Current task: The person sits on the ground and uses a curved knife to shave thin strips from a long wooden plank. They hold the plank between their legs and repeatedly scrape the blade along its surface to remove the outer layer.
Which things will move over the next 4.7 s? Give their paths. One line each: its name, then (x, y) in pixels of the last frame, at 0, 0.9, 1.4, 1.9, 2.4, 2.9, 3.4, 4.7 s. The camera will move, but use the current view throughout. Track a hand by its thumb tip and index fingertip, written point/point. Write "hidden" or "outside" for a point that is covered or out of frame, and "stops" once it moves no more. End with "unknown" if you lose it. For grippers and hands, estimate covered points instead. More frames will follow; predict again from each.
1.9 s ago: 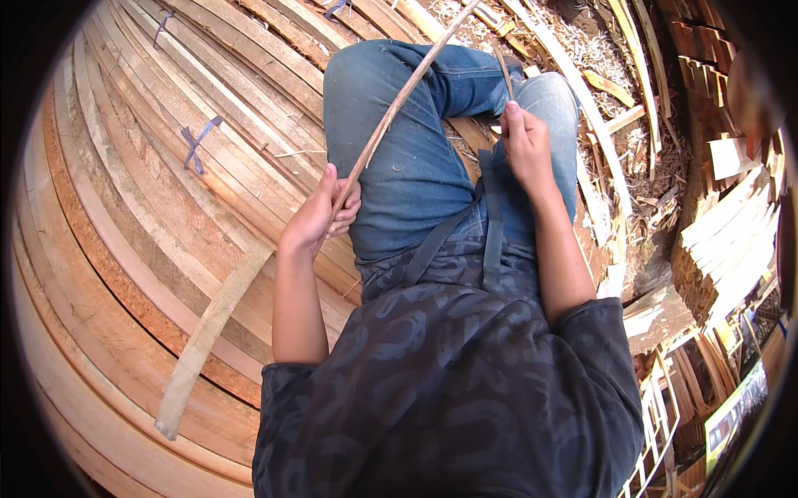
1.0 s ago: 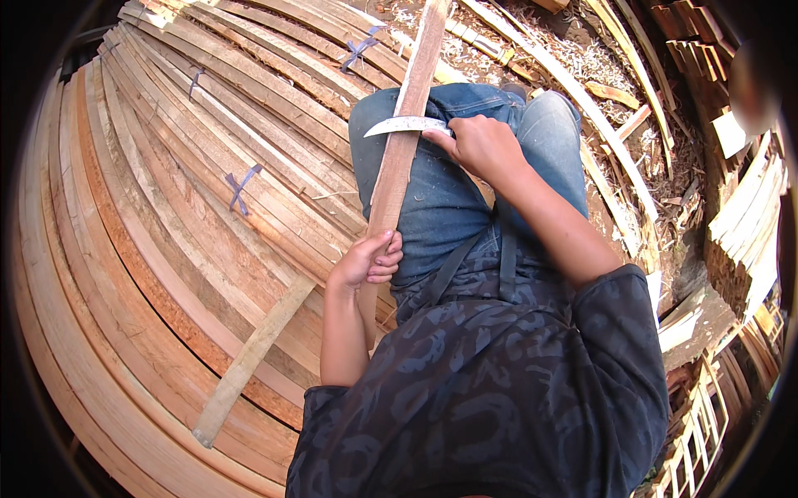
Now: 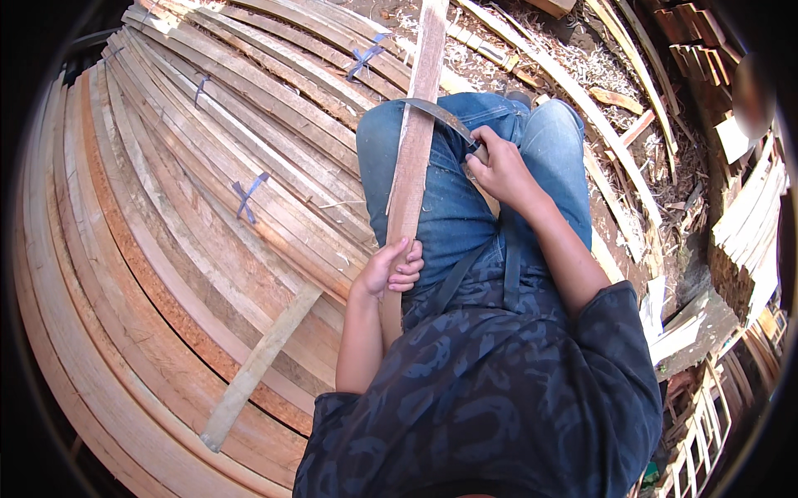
long wooden plank: (413, 152) (418, 160) (425, 156) (423, 164) (423, 153) (423, 155) (422, 163) (428, 156)
curved knife: (451, 121) (426, 139) (441, 120) (431, 143) (549, 77) (434, 123) (433, 138) (450, 112)
left hand: (405, 234)/(406, 259) (413, 226)/(413, 254) (419, 222)/(420, 247) (419, 223)/(419, 250) (414, 234)/(414, 260) (417, 225)/(419, 251) (420, 229)/(420, 254) (426, 222)/(426, 249)
right hand: (469, 153)/(475, 138) (446, 151)/(474, 152) (457, 132)/(487, 133) (451, 155)/(479, 156) (530, 82)/(540, 91) (453, 144)/(469, 151) (451, 152)/(482, 164) (461, 124)/(495, 134)

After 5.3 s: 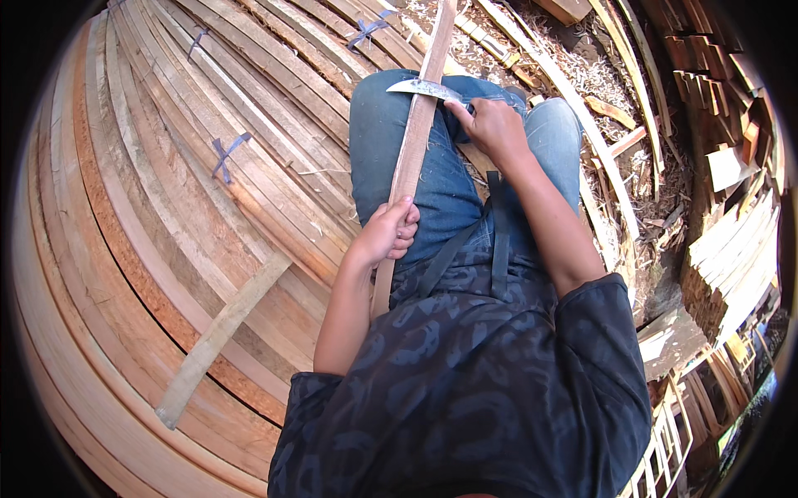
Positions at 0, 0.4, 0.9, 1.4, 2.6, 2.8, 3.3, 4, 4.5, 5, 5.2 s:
long wooden plank: (418, 129) (415, 143) (430, 118) (423, 124) (423, 123) (423, 119) stops
curved knife: (436, 91) (420, 130) (479, 98) (461, 103) (463, 77) (466, 72) (489, 43) (463, 61) (487, 29) (474, 35) (514, 8)
left hand: (408, 195)/(405, 222) (408, 196)/(404, 223) (413, 201)/(409, 227) (400, 217)/(395, 232) (404, 211)/(401, 228) stops
right hand: (445, 107)/(478, 121) (438, 125)/(469, 130) (488, 114)/(502, 141) (474, 117)/(502, 141) (469, 86)/(500, 98) (471, 81)/(501, 93) (496, 58)/(527, 82) (478, 61)/(517, 75) (481, 46)/(516, 60) (483, 47)/(513, 54) (515, 21)/(543, 36)

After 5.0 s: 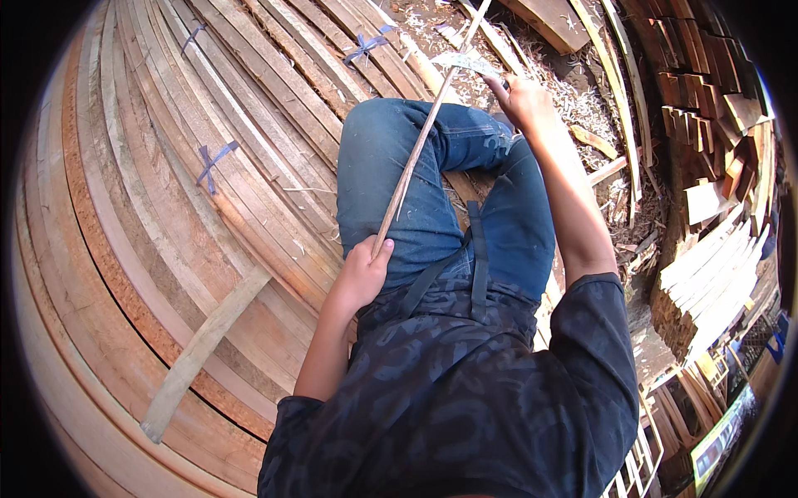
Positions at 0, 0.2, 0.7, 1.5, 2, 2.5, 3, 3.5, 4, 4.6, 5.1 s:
long wooden plank: (419, 143) (421, 145) (418, 145) (419, 147) (422, 144) (438, 152) (417, 155) (414, 144) (412, 142) (422, 140) (420, 134)
curved knife: (476, 65) (521, 42) (476, 57) (487, 53) (522, 82) (492, 114) (456, 149) (447, 125) (455, 95) (489, 107) (486, 68)
left hand: (391, 236)/(384, 255) (389, 235)/(383, 257) (389, 235)/(382, 255) (390, 236)/(383, 256) (387, 235)/(380, 257) (377, 249)/(358, 253) (375, 239)/(363, 252) (372, 236)/(358, 251) (377, 235)/(363, 253) stops
right hand: (484, 79)/(512, 88) (520, 56)/(544, 73) (487, 72)/(515, 85) (496, 69)/(519, 79) (526, 101)/(536, 114) (493, 137)/(498, 156) (466, 167)/(483, 184) (458, 143)/(483, 158) (472, 104)/(494, 121) (500, 124)/(512, 145) (488, 84)/(510, 105)

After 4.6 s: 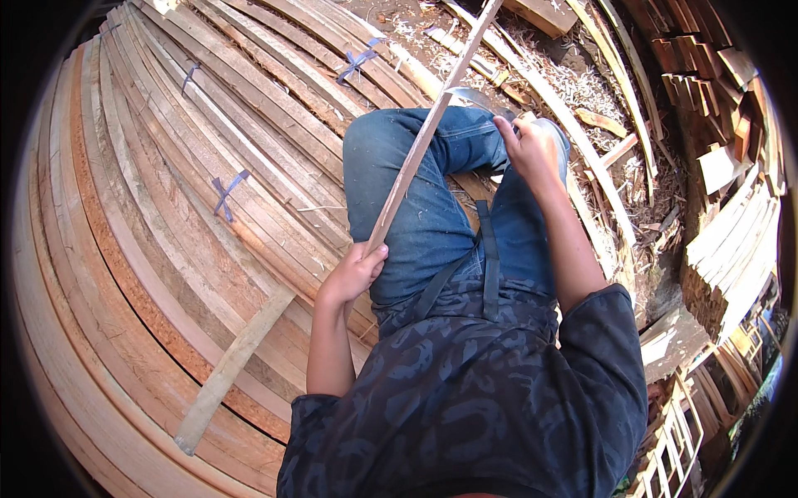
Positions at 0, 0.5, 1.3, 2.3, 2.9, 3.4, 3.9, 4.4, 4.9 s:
long wooden plank: (421, 146) (418, 140) (427, 142) (418, 139) (425, 137) (428, 137) (427, 137) (442, 141) (433, 152)
curved knife: (484, 103) (475, 64) (493, 54) (458, 83) (493, 73) (551, 38) (554, 45) (512, 116) (474, 144)
left hand: (388, 245)/(379, 264) (390, 241)/(382, 261) (392, 238)/(386, 259) (386, 238)/(380, 257) (390, 241)/(381, 259) (389, 241)/(382, 260) (390, 242)/(381, 262) (403, 254)/(383, 256) (409, 248)/(383, 254)
right hand: (497, 118)/(513, 138) (479, 80)/(506, 97) (496, 70)/(522, 84) (465, 99)/(479, 112) (491, 76)/(498, 103) (525, 56)/(528, 70) (531, 62)/(532, 78) (494, 148)/(501, 155) (487, 163)/(504, 178)

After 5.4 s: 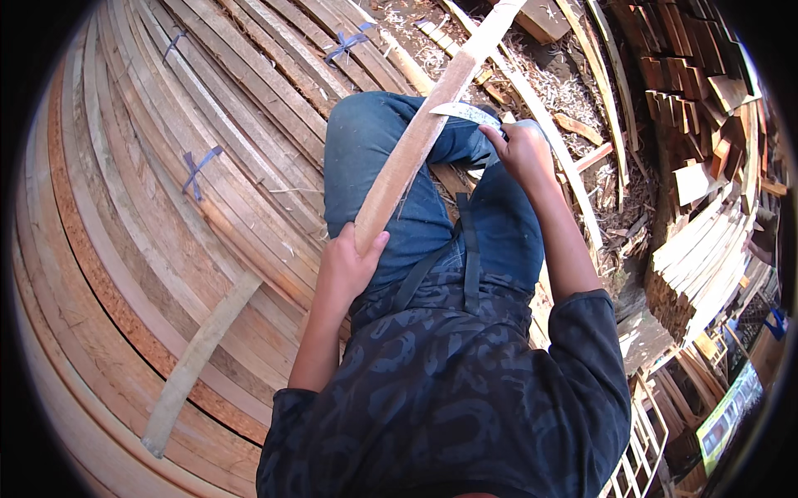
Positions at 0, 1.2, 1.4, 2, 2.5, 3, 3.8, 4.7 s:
curved knife: (474, 115) (512, 77) (481, 99) (477, 111) (539, 61) (492, 66) (498, 113) (463, 127)
left hand: (382, 234)/(360, 239) (383, 231)/(362, 236) (383, 232)/(361, 238) (383, 230)/(360, 234) (383, 228)/(357, 236) (380, 227)/(357, 237) (382, 229)/(356, 235) (372, 247)/(353, 256)
right hand: (483, 127)/(504, 143) (516, 90)/(534, 109) (489, 110)/(511, 127) (490, 117)/(514, 129) (531, 74)/(541, 95) (499, 86)/(521, 100) (500, 131)/(502, 159) (468, 147)/(475, 167)

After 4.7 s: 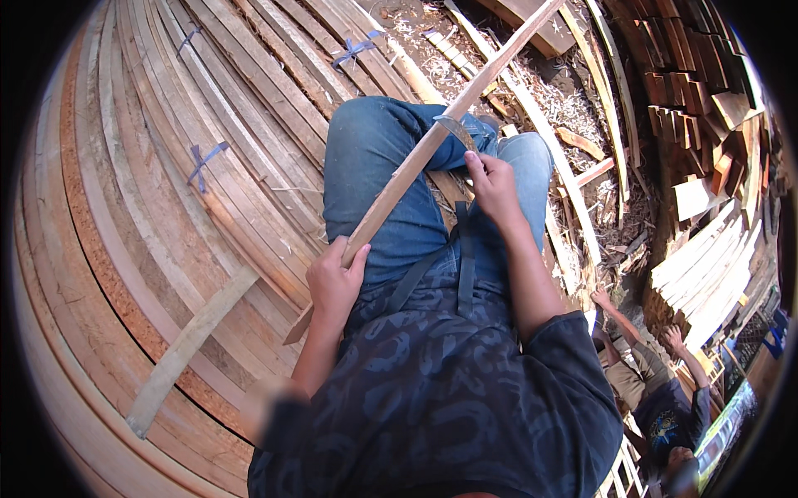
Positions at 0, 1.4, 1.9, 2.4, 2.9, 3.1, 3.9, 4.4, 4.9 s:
long wooden plank: (421, 153) (418, 160) (418, 165) (408, 170) (412, 161) (411, 155) (406, 157) stops
curved knife: (461, 134) (507, 118) (496, 102) (442, 143) (509, 80) (537, 115) (470, 157) (456, 150) (494, 112)
left hand: (367, 247)/(348, 255) (371, 243)/(355, 247) (372, 243)/(356, 251) (372, 245)/(356, 252) (374, 243)/(356, 249) (368, 246)/(352, 252) (354, 246)/(340, 249) (350, 234)/(340, 252) (355, 233)/(340, 251)
right hand: (465, 153)/(472, 174) (508, 140)/(515, 159) (499, 123)/(511, 145) (450, 156)/(472, 170) (517, 97)/(522, 115) (539, 116)/(540, 139) (473, 172)/(481, 186) (460, 167)/(487, 179) (495, 130)/(517, 145)

